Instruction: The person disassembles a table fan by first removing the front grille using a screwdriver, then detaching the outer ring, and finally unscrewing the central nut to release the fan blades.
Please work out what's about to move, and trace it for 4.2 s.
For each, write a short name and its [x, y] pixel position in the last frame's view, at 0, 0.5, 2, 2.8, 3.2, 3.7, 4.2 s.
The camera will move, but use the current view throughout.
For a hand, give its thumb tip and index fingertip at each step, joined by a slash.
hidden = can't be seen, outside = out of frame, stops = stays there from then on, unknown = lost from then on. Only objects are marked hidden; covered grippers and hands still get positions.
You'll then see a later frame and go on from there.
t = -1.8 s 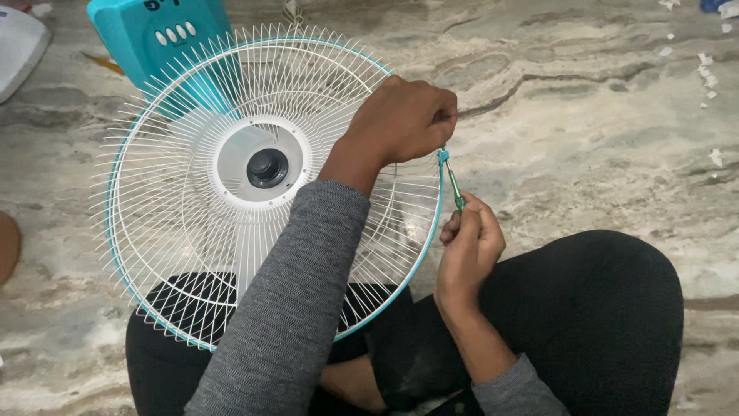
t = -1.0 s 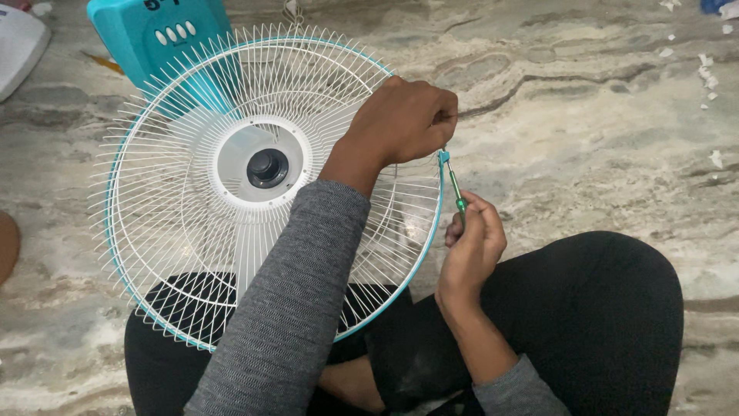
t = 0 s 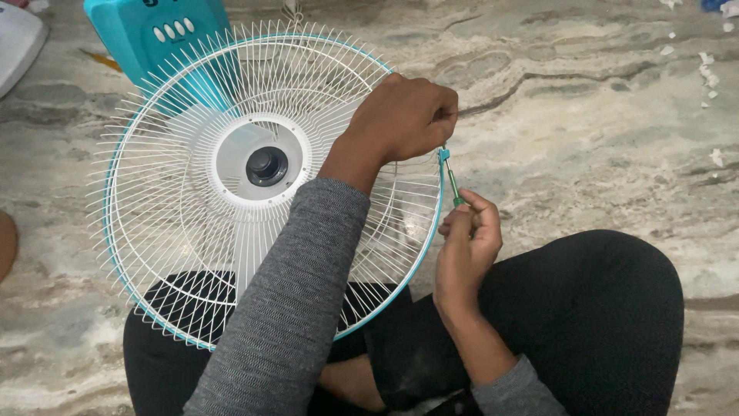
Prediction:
green screwdriver: [456, 194] [460, 199] [458, 199] [454, 204] [459, 199] [468, 213] [495, 213]
white front fan grille: [262, 169] [262, 168] [261, 167] [262, 168] [266, 172] [276, 178] [281, 186]
teal outer ring: [273, 193] [272, 192] [273, 193] [274, 193] [278, 200] [285, 212] [296, 218]
left hand: [445, 122]/[442, 126] [446, 121]/[443, 127] [446, 122]/[442, 126] [447, 127]/[444, 127] [446, 129]/[455, 124] [312, 130]/[304, 74] [149, 198]/[118, 169]
right hand: [460, 209]/[455, 193] [454, 203]/[456, 191] [454, 207]/[454, 199] [446, 210]/[452, 197] [447, 204]/[434, 207] [449, 208]/[444, 215] [471, 200]/[468, 180]

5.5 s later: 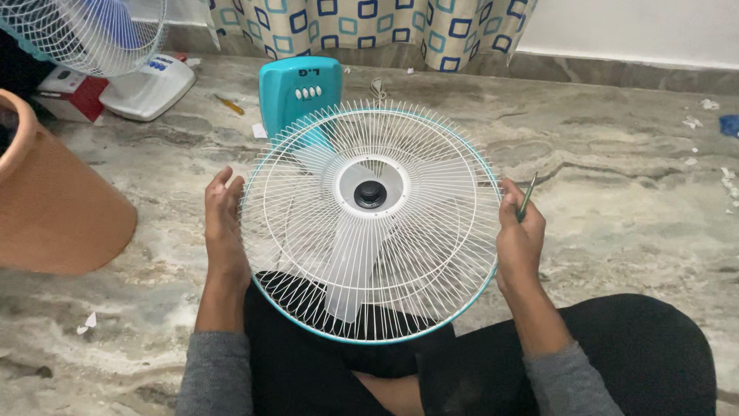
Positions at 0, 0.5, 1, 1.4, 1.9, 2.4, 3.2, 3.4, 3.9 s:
green screwdriver: [527, 199] [523, 191] [524, 193] [529, 194] [528, 193] [535, 193] [599, 196] [646, 193] outside
white front fan grille: [371, 196] [368, 194] [365, 198] [373, 199] [371, 199] [372, 197] [419, 170] [461, 154] [593, 123]
teal outer ring: [371, 226] [369, 225] [369, 229] [372, 229] [369, 228] [369, 229] [412, 199] [454, 184] [577, 150]
left hand: [218, 189]/[228, 169] [215, 196]/[221, 174] [216, 205]/[228, 201] [227, 205]/[237, 196] [232, 214]/[236, 205] [225, 211]/[227, 201] [255, 161]/[264, 151] [306, 132]/[314, 130] [476, 80]/[465, 68]
right hand: [506, 193]/[498, 182] [504, 185]/[496, 175] [503, 187]/[493, 178] [508, 190]/[500, 180] [507, 188]/[498, 179] [513, 189]/[503, 181] [570, 185]/[560, 168] [620, 182]/[608, 164] outside

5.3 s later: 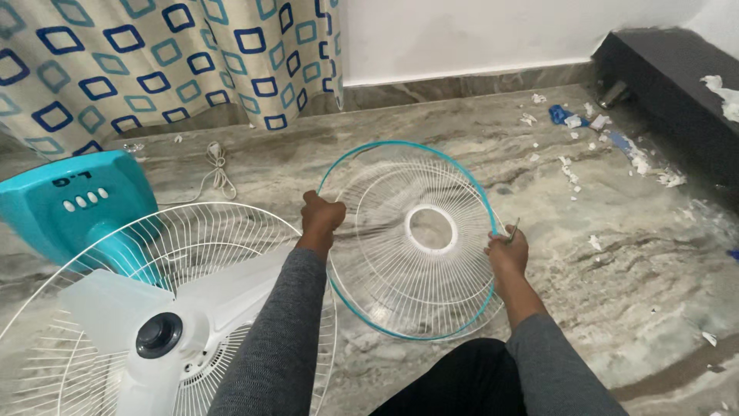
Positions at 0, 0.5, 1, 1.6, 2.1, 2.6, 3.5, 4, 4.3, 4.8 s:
green screwdriver: [513, 232] [517, 234] [564, 260] hidden hidden hidden [489, 280] [475, 247] [444, 251] [436, 258]
white front fan grille: [425, 237] [425, 244] [425, 244] [433, 243] [382, 208] [376, 200] [358, 176] [340, 170] stops
teal outer ring: [409, 240] [415, 228] [457, 191] [483, 185] [515, 190] [516, 200] [504, 215] [505, 209] [505, 213] [494, 223]
left hand: [337, 212]/[311, 195] [327, 185]/[323, 179] [319, 177]/[325, 180] [459, 345]/[459, 267] [410, 268]/[395, 229] [415, 268]/[394, 236] [388, 252]/[379, 218] [393, 245]/[381, 208] [390, 250]/[379, 213] [389, 255]/[389, 225]
right hand: [493, 243]/[505, 227] [502, 236]/[502, 232] [548, 254]/[549, 247] [559, 261]/[560, 259] [571, 269]/[571, 265] [574, 237]/[574, 234] [482, 283]/[482, 292] [479, 261]/[469, 257] [449, 263]/[452, 265] [443, 269]/[440, 263]

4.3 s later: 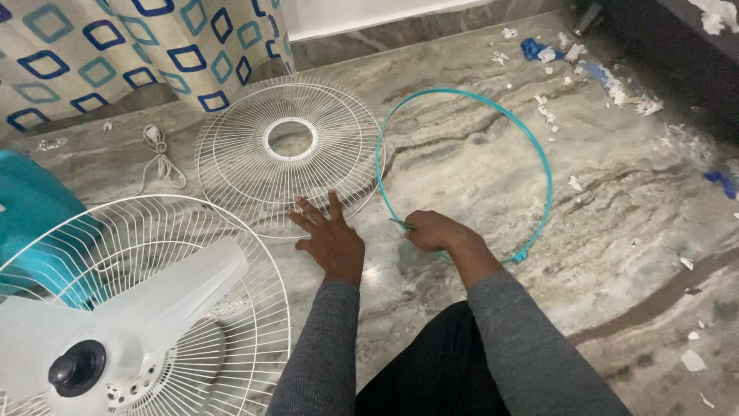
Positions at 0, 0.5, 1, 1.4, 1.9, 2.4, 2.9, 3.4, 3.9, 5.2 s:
green screwdriver: [404, 224] [397, 233] [409, 256] [391, 233] [396, 227] [414, 208] [367, 241] [336, 292] [314, 295] hidden
teal outer ring: [464, 177] [454, 189] [468, 206] [460, 198] [461, 229] stops
teal table fan with rear grille: [67, 287] [67, 287] [67, 287] [67, 287] [67, 287] [67, 287] [67, 287] [67, 287] [67, 287] [81, 306]
translucent three-blade fan propeller: [102, 358] [102, 358] [102, 358] [102, 358] [102, 358] [102, 358] [102, 358] [140, 387] [139, 362] [147, 352]
left hand: [345, 230]/[329, 192] [345, 236]/[342, 203] [336, 232]/[325, 196] [344, 225]/[325, 204] [361, 222]/[326, 193] [359, 214]/[312, 176] [279, 245]/[221, 199] [143, 358]/[73, 320] [50, 391]/[2, 372] outside
right hand: [410, 237]/[414, 237] [403, 243]/[401, 237] [429, 263]/[434, 263] [401, 241]/[400, 240] [398, 235]/[395, 230] [414, 220]/[415, 213] [360, 254]/[363, 232] [327, 292]/[321, 263] [293, 295]/[302, 282] [291, 281]/[315, 255]

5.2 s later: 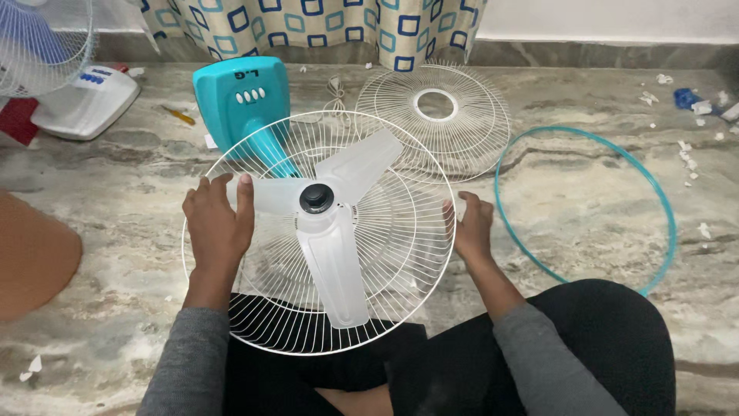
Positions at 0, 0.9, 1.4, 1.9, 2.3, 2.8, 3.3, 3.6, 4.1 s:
teal table fan with rear grille: [286, 171] [326, 193] [319, 192] [324, 197] stops
translucent three-blade fan propeller: [323, 215] [384, 224] [374, 228] [376, 230] [379, 231] stops
black central nut: [316, 198] [378, 207] [372, 208] [375, 207] [377, 208] [375, 208] [382, 205] stops
left hand: [247, 179]/[229, 175] [361, 239]/[344, 195] [376, 251]/[338, 188] [383, 257]/[353, 181] [382, 262]/[359, 194] [386, 256]/[364, 185] [393, 255]/[369, 182] [387, 257]/[368, 186] [386, 254]/[373, 199]
right hand: [438, 197]/[462, 183] [494, 209]/[495, 181] [388, 210]/[393, 183] [359, 225]/[380, 200] [364, 224]/[379, 202] [372, 223]/[362, 193] [367, 221]/[383, 197] [368, 228]/[373, 179] [371, 220]/[383, 190]

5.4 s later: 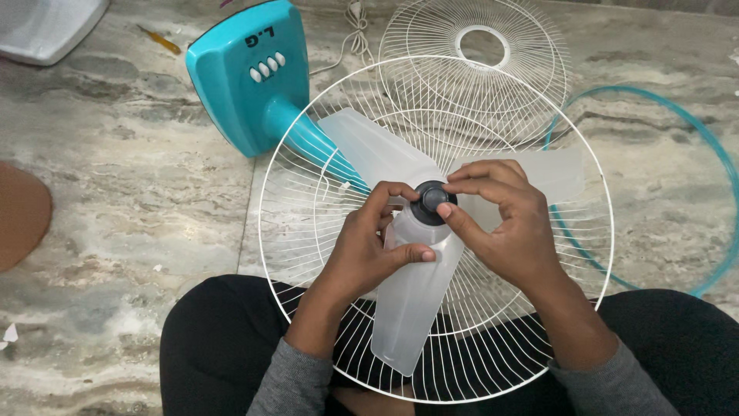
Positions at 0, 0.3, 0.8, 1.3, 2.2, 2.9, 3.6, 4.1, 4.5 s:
left hand: [438, 259]/[417, 197] [441, 261]/[423, 187] [441, 263]/[423, 180] [440, 265]/[422, 188] [441, 265]/[427, 186] [445, 266]/[428, 187] [442, 265]/[419, 202] [444, 266]/[424, 196] [444, 265]/[423, 198]
right hand: [440, 212]/[445, 191] [442, 208]/[444, 190] [467, 190]/[448, 196] [469, 187]/[451, 199] [469, 189]/[451, 197] [477, 194]/[454, 193] [480, 205]/[456, 199] stops

